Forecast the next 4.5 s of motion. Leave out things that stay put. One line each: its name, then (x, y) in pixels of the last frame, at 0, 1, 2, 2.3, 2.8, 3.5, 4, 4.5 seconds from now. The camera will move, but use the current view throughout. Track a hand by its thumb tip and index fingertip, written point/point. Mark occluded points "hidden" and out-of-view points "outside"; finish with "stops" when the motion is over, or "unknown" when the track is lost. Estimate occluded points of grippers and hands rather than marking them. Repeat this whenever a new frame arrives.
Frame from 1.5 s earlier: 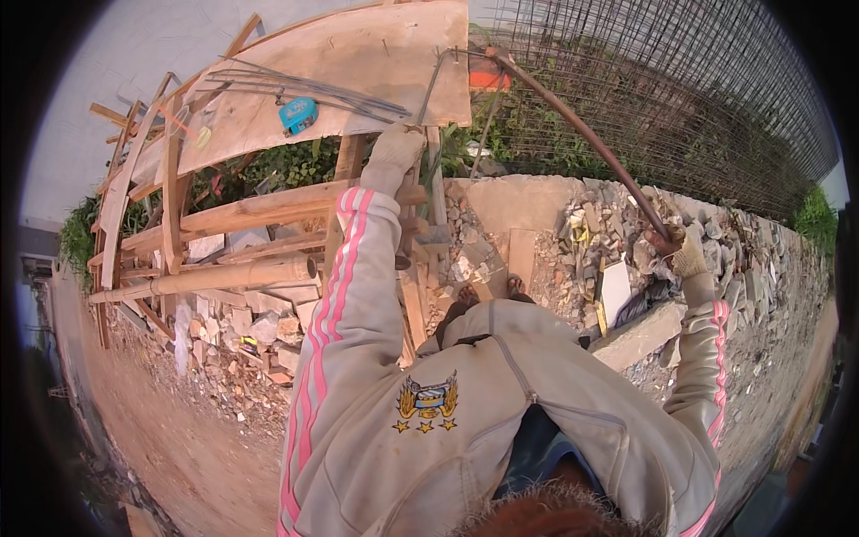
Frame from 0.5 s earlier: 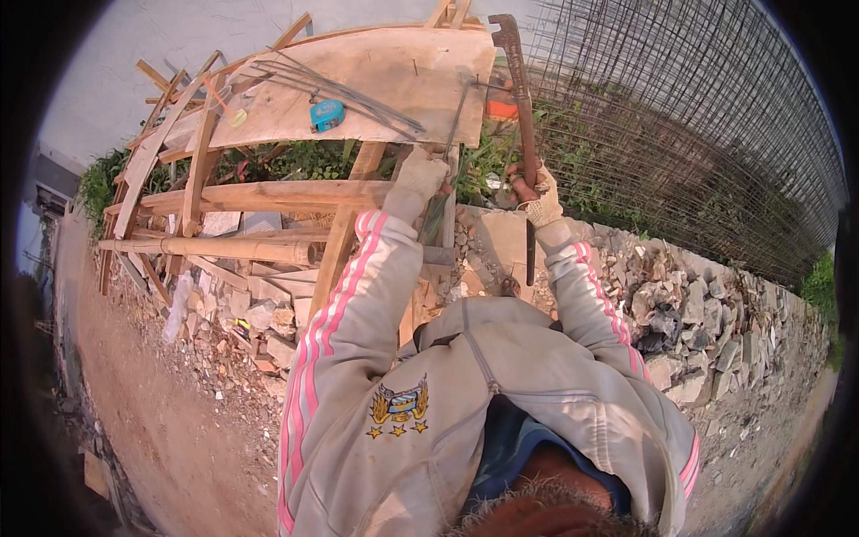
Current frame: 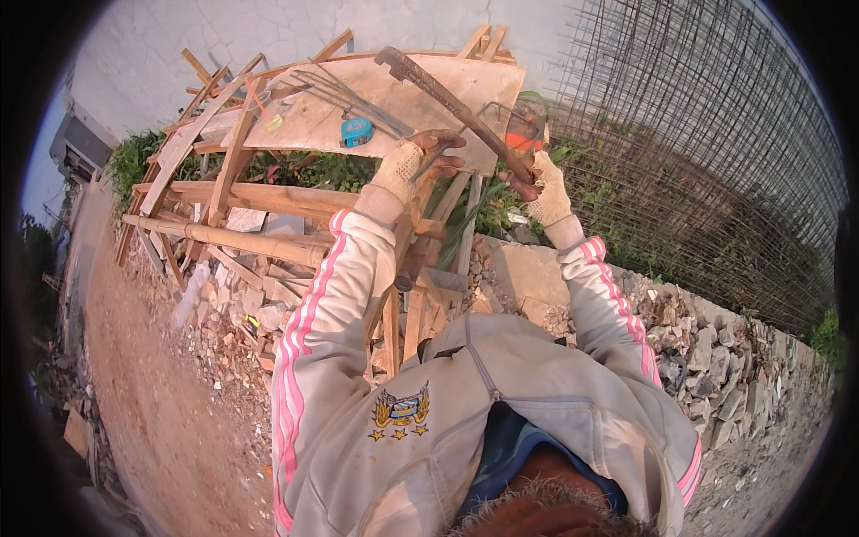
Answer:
long rusty rebar bending lever: (479, 129) (568, 22) (558, 31) (578, 23) (558, 46) (574, 117) (568, 132) (567, 131)
bent steel rebar stirrup: (478, 115) (543, 118) (527, 120) (537, 102) (512, 93) (491, 121) (489, 140) (480, 135)
left hand: (433, 138)/(452, 134) outside/(489, 4) (485, 45)/(489, 52) (499, 56)/(495, 59) (512, 58)/(516, 54) (439, 117)/(435, 106) (436, 129)/(428, 118) (438, 122)/(424, 112)
right hand: (519, 168)/(518, 162) (547, 31)/(552, 39) (543, 31)/(545, 44) (564, 21)/(563, 35) (582, 62)/(580, 63) (579, 142)/(584, 146) (565, 154)/(571, 157) (563, 149)/(569, 152)

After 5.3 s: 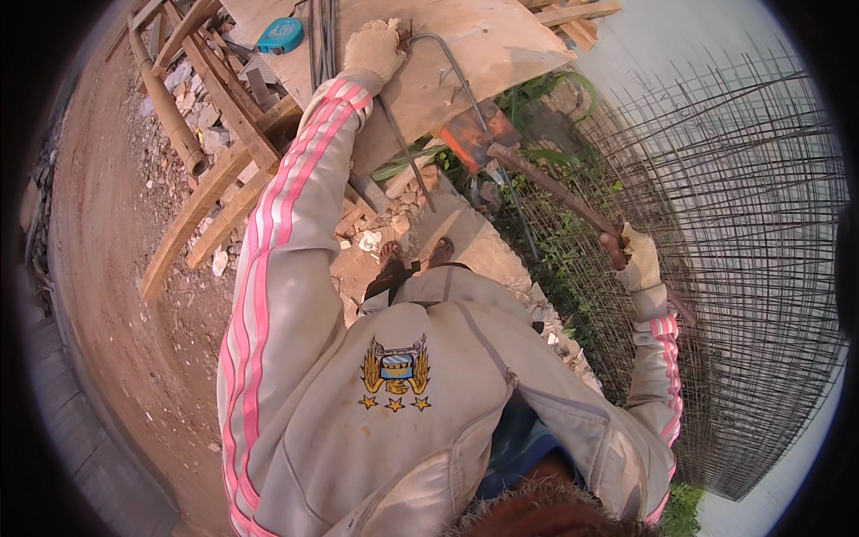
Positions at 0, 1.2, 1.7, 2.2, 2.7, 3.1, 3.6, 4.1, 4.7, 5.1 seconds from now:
long rusty rebar bending lever: (588, 215) (586, 196) (542, 250) (538, 259) (542, 257) (520, 264) (529, 270) (519, 267) (492, 274) (487, 277)
bent steel rebar stirrup: (436, 101) (435, 103) (448, 100) (453, 101) (451, 102) (448, 94) (456, 92) stops
left hand: (398, 48)/(395, 27) (402, 47)/(397, 24) (418, 48)/(414, 23) (431, 48)/(427, 23) (456, 131)/(463, 77) (462, 138)/(473, 85) (462, 137)/(473, 86) (456, 138)/(468, 88) (460, 146)/(471, 92) (464, 145)/(475, 93)
right hand: (604, 238)/(616, 245) (606, 209)/(622, 218) (547, 280)/(551, 299) (535, 288)/(537, 315) (538, 288)/(546, 310) (509, 296)/(518, 321) (517, 306)/(531, 312) (514, 311)/(509, 326) (478, 308)/(474, 329) (468, 306)/(472, 323)

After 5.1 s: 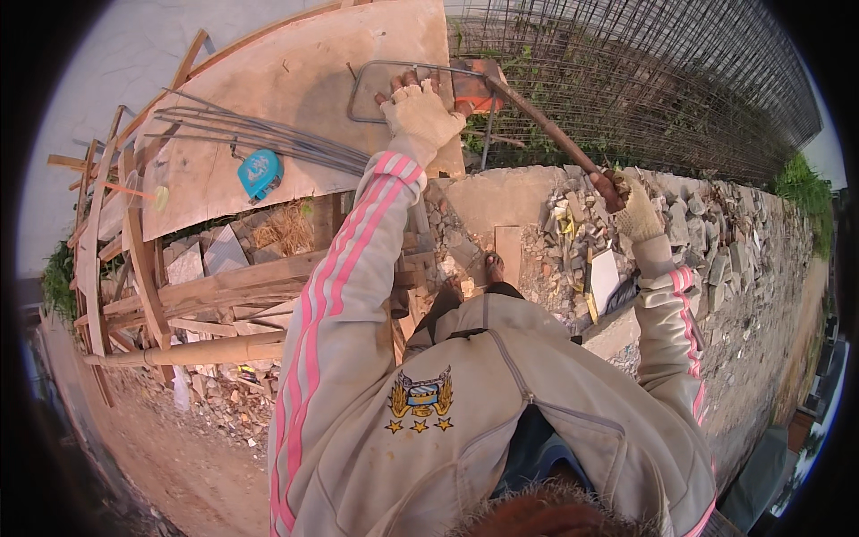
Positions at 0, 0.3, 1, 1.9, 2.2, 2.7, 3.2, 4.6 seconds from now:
long rusty rebar bending lever: (577, 153) (577, 156) (578, 132) (547, 50) (524, 59) (511, 58) (489, 63) (573, 75)
bent steel rebar stirrup: (423, 87) (422, 86) (421, 93) (433, 57) (434, 108) (431, 111) (420, 110) (415, 118)
left hand: (466, 107)/(425, 76) (463, 107)/(424, 76) (401, 83)/(371, 73) (300, 63)/(322, 57) (355, 111)/(352, 109) (353, 116)/(343, 110) (333, 124)/(323, 116) (339, 110)/(317, 106)
right hand: (594, 177)/(602, 189) (591, 178)/(599, 183) (589, 176)/(596, 173) (538, 76)/(535, 82) (519, 87)/(519, 91) (514, 91)/(515, 94) (495, 87)/(497, 91) (594, 73)/(604, 77)

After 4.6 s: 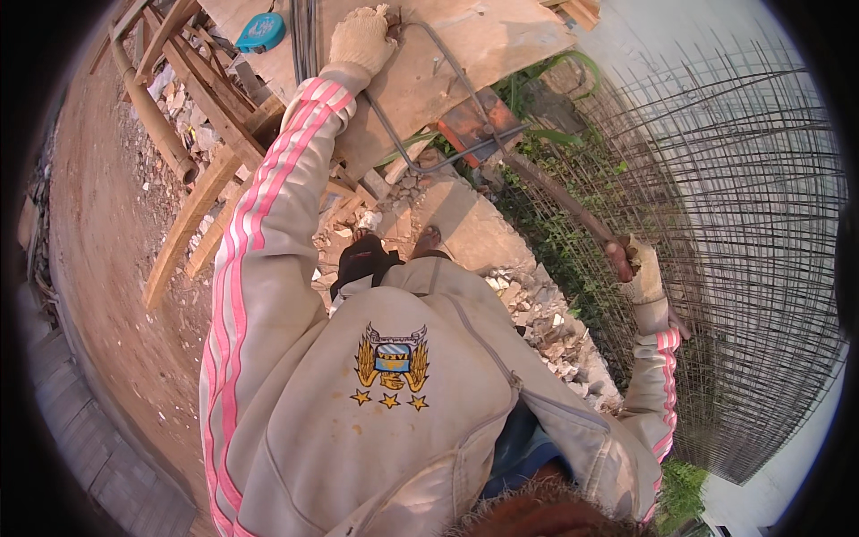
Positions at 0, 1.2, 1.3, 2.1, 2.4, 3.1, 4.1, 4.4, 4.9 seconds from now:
long rusty rebar bending lever: (593, 223) (598, 191) (597, 192) (541, 254) (510, 266) (475, 317) (381, 337) (325, 302) (280, 241)
bent steel rebar stirrup: (436, 101) (430, 100) (428, 100) (452, 102) (464, 96) (465, 91) (464, 93) (466, 105) (480, 86)
left hand: (387, 35)/(378, 16) (385, 37)/(374, 19) (386, 36)/(376, 17) (410, 35)/(400, 15) (429, 36)/(419, 18) (440, 37)/(429, 20) (440, 37)/(425, 17) (449, 36)/(438, 13) (446, 35)/(439, 9)
right hand: (609, 245)/(617, 257) (613, 202)/(629, 209) (609, 206)/(625, 213) (544, 282)/(546, 298) (502, 295)/(500, 311) (447, 388)/(436, 398) (325, 417)/(344, 401) (275, 352)/(301, 336) (240, 269)/(259, 252)

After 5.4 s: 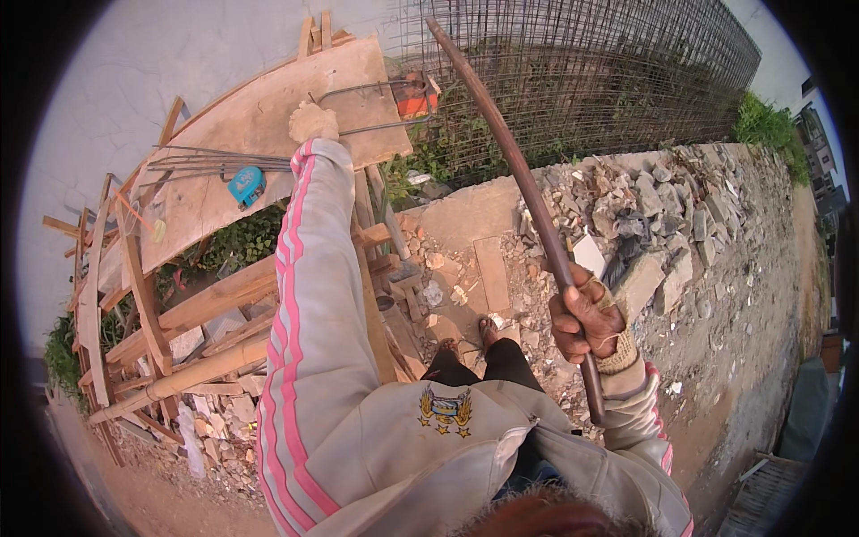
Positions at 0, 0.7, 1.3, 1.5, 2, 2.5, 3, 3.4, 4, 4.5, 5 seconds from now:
long rusty rebar bending lever: (532, 195) (561, 119) (536, 104) (545, 113) (537, 114) (506, 118) (467, 123) (464, 114) (493, 76) (481, 68) (467, 59)
bent steel rebar stirrup: (373, 107) (389, 25) (403, 33) (420, 43) (400, 117) (402, 128) (390, 144) (381, 154) (386, 147) (386, 149) (385, 156)
left hand: (325, 110)/(305, 107) (382, 16)/(383, 5) (392, 22)/(394, 12) (405, 42)/(409, 32) (419, 169)/(420, 153) (428, 175)/(420, 168) (365, 124)/(348, 118) (361, 128)/(348, 119) (361, 134)/(344, 128) stops
right hand: (568, 287)/(546, 264) (563, 185)/(571, 189) (547, 153)/(555, 161) (550, 156)/(558, 164) (541, 157)/(550, 162) (534, 162)/(531, 154) (502, 142)/(496, 139) (511, 130)/(499, 122) (521, 85)/(528, 93) (501, 57)/(512, 60) (479, 48)/(489, 44)

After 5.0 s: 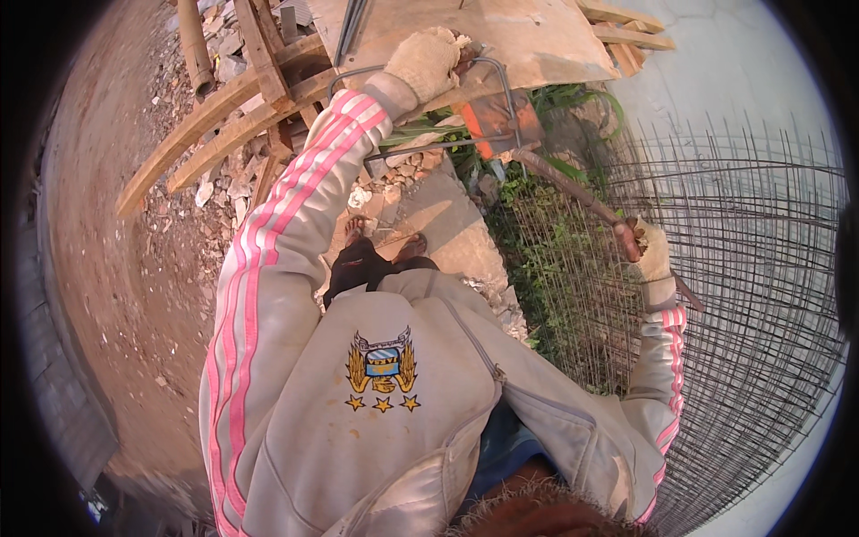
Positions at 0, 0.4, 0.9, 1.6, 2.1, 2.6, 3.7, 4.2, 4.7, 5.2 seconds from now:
long rusty rebar bending lever: (601, 209) (599, 211) (597, 219) (509, 262) (456, 279) (401, 347) (275, 188) (352, 372) (369, 352) (355, 338)
bent steel rebar stirrup: (429, 110) (426, 109) (428, 104) (451, 113) (467, 130) (472, 120) (486, 111) (360, 179) (287, 231) (214, 317)
left hand: (450, 71)/(456, 47) (448, 71)/(453, 48) (450, 69)/(453, 47) (476, 75)/(482, 55) (507, 94)/(506, 64) (500, 75)/(506, 53) (480, 93)/(495, 66) (459, 123)/(480, 104) (277, 224)/(283, 218) (220, 238)/(217, 230)
right hand: (617, 226)/(629, 242) (615, 227)/(627, 235) (607, 234)/(620, 242) (498, 292)/(502, 309) (408, 333)/(420, 336) (324, 437)/(321, 426) (201, 218)/(197, 223) (254, 365)/(264, 372) (345, 372)/(345, 371) (357, 380)/(357, 380)

